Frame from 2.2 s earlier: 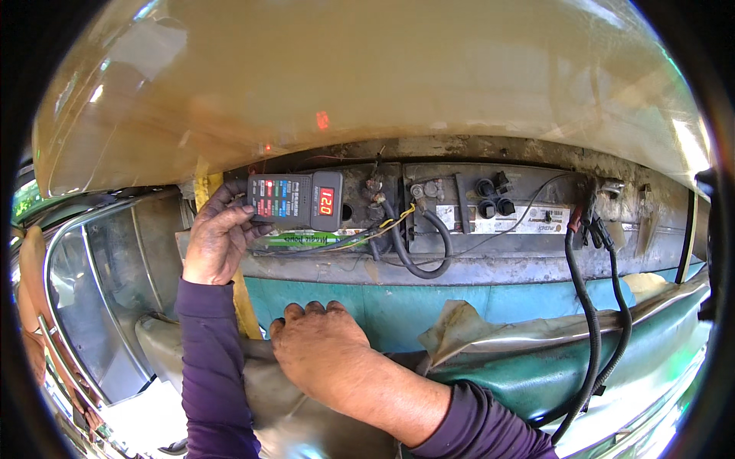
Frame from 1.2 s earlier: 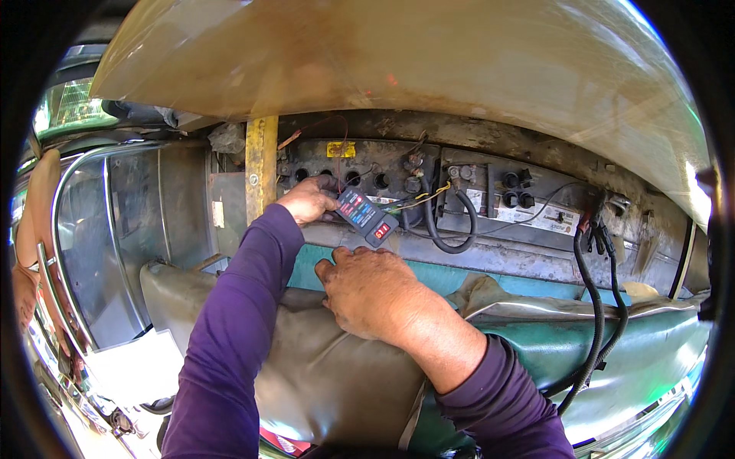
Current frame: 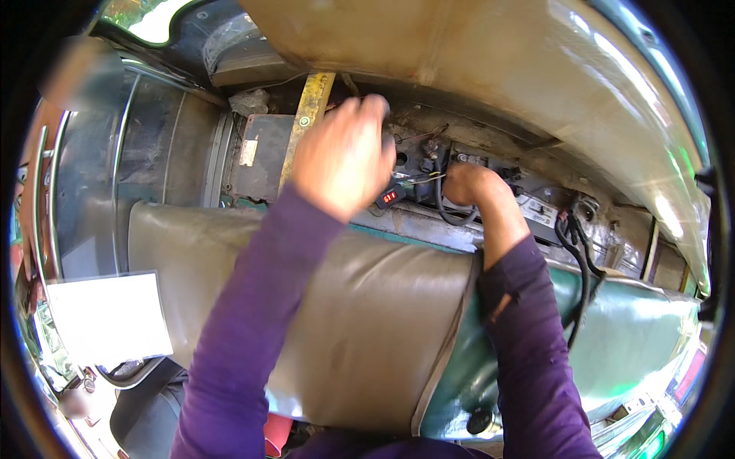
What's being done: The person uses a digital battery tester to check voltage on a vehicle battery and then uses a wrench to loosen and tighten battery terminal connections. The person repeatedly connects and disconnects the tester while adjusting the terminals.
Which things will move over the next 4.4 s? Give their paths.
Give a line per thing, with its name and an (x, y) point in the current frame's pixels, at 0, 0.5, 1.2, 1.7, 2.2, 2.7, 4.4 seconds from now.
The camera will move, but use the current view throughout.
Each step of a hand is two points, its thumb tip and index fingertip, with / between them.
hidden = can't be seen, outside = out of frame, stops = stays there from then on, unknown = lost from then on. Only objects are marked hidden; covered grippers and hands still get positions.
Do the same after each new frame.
left hand: (385, 143)/(374, 113) (391, 361)/(384, 342) (237, 387)/(230, 384) (335, 385)/(333, 380) (300, 346)/(297, 336) (309, 365)/(305, 354) (345, 428)/(318, 421)
right hand: (448, 188)/(448, 183) (625, 282)/(625, 267) (591, 325)/(602, 312) (596, 313)/(609, 297) (544, 409)/(557, 405) (444, 405)/(451, 398) (626, 286)/(638, 264)

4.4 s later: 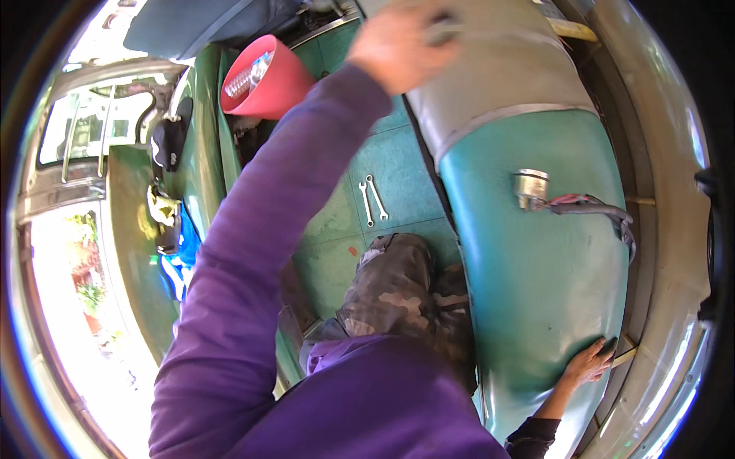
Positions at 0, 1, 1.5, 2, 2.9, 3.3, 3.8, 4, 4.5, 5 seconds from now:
silver combination wrench: (442, 29) (341, 108) (636, 184) (613, 57) (607, 68) (607, 68) (606, 67) (606, 66) (606, 65) (598, 63)
left hand: (455, 58)/(451, 34) (341, 128)/(351, 126) (636, 188)/(636, 204) (610, 56)/(601, 56) (603, 65)/(594, 65) (603, 65)/(594, 65) (603, 64)/(595, 64) (603, 63)/(594, 63) (603, 62)/(593, 61) (594, 59)/(587, 60)
right hand: (603, 339)/(615, 344) (653, 302)/(654, 297) (645, 186)/(630, 169) (613, 147)/(615, 153) (597, 127)/(600, 140) (596, 129)/(598, 142) (595, 129)/(599, 143) (595, 130)/(598, 143) (591, 119)/(593, 133) (575, 120)/(574, 129)

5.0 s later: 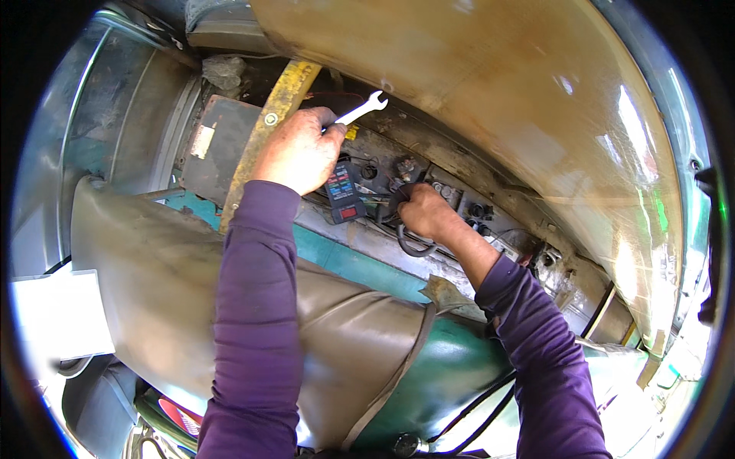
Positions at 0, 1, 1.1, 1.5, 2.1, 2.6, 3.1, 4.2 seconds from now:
digital battery tester: (342, 193) (342, 193) (342, 193) (342, 193) (465, 246) (560, 281) (515, 289) (564, 395)
silver combination wrench: (350, 117) (362, 120) (348, 112) (340, 111) (350, 136) (339, 130) (336, 132) (541, 246)
red alligator clip: hidden hidden hidden (376, 117) (619, 314) (626, 308) (626, 331) hidden
black alligator clip: hidden hidden hidden hidden (564, 363) (580, 366) (583, 386) (656, 401)
left hand: (339, 127)/(333, 130) (364, 139)/(343, 158) (354, 128)/(332, 152) (348, 147)/(326, 148) (340, 167)/(319, 153) (333, 160)/(315, 146) (332, 162)/(313, 148) (531, 306)/(512, 277)
right hand: (394, 208)/(401, 203) (312, 104)/(314, 98) (315, 107)/(319, 101) (385, 135)/(401, 140) (591, 297)/(566, 266) (619, 320)/(605, 284) (619, 355)/(597, 314) unknown

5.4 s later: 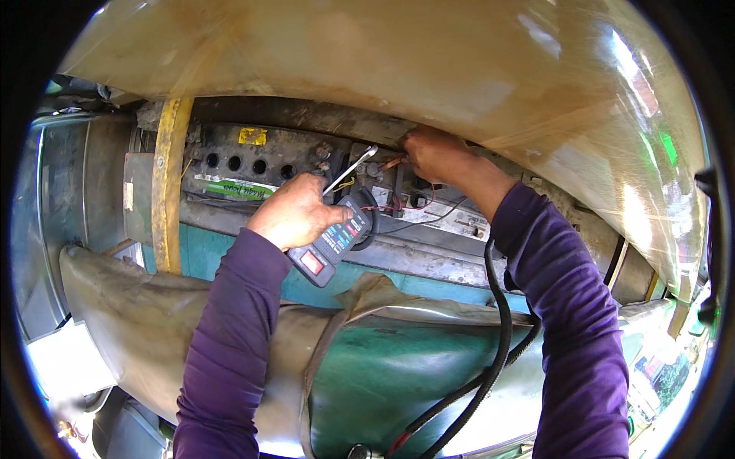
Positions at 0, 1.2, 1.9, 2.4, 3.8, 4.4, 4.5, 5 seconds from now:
digital battery tester: (333, 242) (345, 231) (338, 227) (336, 226) (352, 217) stops
silver combination wrench: (345, 174) (344, 156) (340, 156) (339, 156) (329, 159) (327, 162) stops
black alligator clip: hidden (517, 185) (496, 179) (497, 185) hidden hidden hidden hidden
left hand: (347, 217)/(323, 213) (368, 209)/(352, 198) (357, 203)/(343, 194) (355, 202)/(340, 191) (344, 201)/(345, 187) (341, 202)/(343, 190) (341, 202)/(343, 191) (339, 203)/(340, 196)
right hand: (415, 161)/(418, 154) (516, 189)/(519, 178) (502, 185)/(495, 179) (498, 201)/(499, 185) (490, 231)/(495, 214) (487, 235)/(492, 218) (487, 235)/(492, 218) (484, 237)/(487, 222)

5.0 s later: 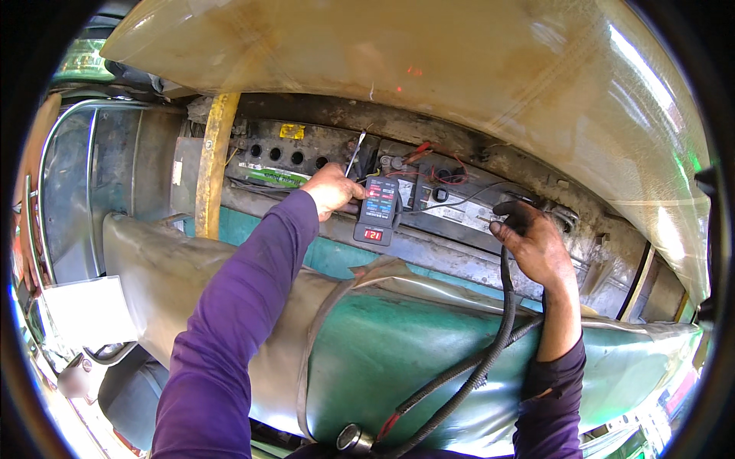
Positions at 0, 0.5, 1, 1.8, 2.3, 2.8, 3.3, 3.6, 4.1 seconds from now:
silver combination wrench: (354, 156) (357, 149) (361, 155) (364, 181) (268, 108) (301, 150) (311, 150) (317, 149) (277, 120)
left hand: (367, 193)/(369, 188) (371, 188)/(373, 180) (368, 189)/(366, 184) (351, 193)/(354, 177) (208, 125)/(305, 135) (291, 168)/(282, 167) (288, 162)/(279, 163) (305, 165)/(295, 165) (263, 133)/(258, 132)
right hand: (496, 226)/(503, 214) (493, 228)/(501, 214) (494, 229)/(500, 214) (507, 231)/(513, 221) (505, 232)/(512, 222) (504, 233)/(510, 222) (504, 235)/(510, 224) (504, 236)/(510, 224) (511, 232)/(519, 221)

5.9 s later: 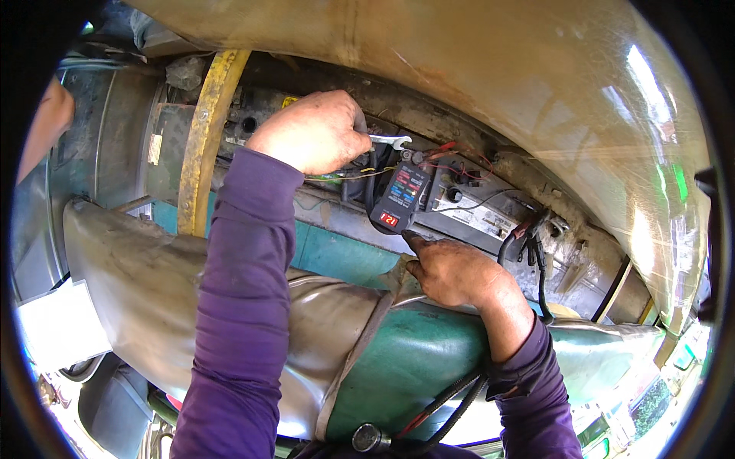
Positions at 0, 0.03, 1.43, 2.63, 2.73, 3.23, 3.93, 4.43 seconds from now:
silver combination wrench: (381, 140) (382, 140) (582, 315) (570, 311) (571, 311) (571, 313) (517, 219) (413, 125)
left hand: (361, 143)/(352, 140) (361, 143)/(352, 140) (551, 324)/(551, 298) (541, 327)/(539, 298) (541, 327)/(540, 298) (541, 327)/(541, 295) (492, 227)/(474, 208) (381, 135)/(384, 124)
right hand: (419, 268)/(415, 245) (414, 266)/(413, 243) (409, 261)/(412, 233) (409, 261)/(413, 231) (409, 259)/(415, 229) (408, 259)/(415, 225) (426, 256)/(424, 239) (552, 217)/(552, 212)

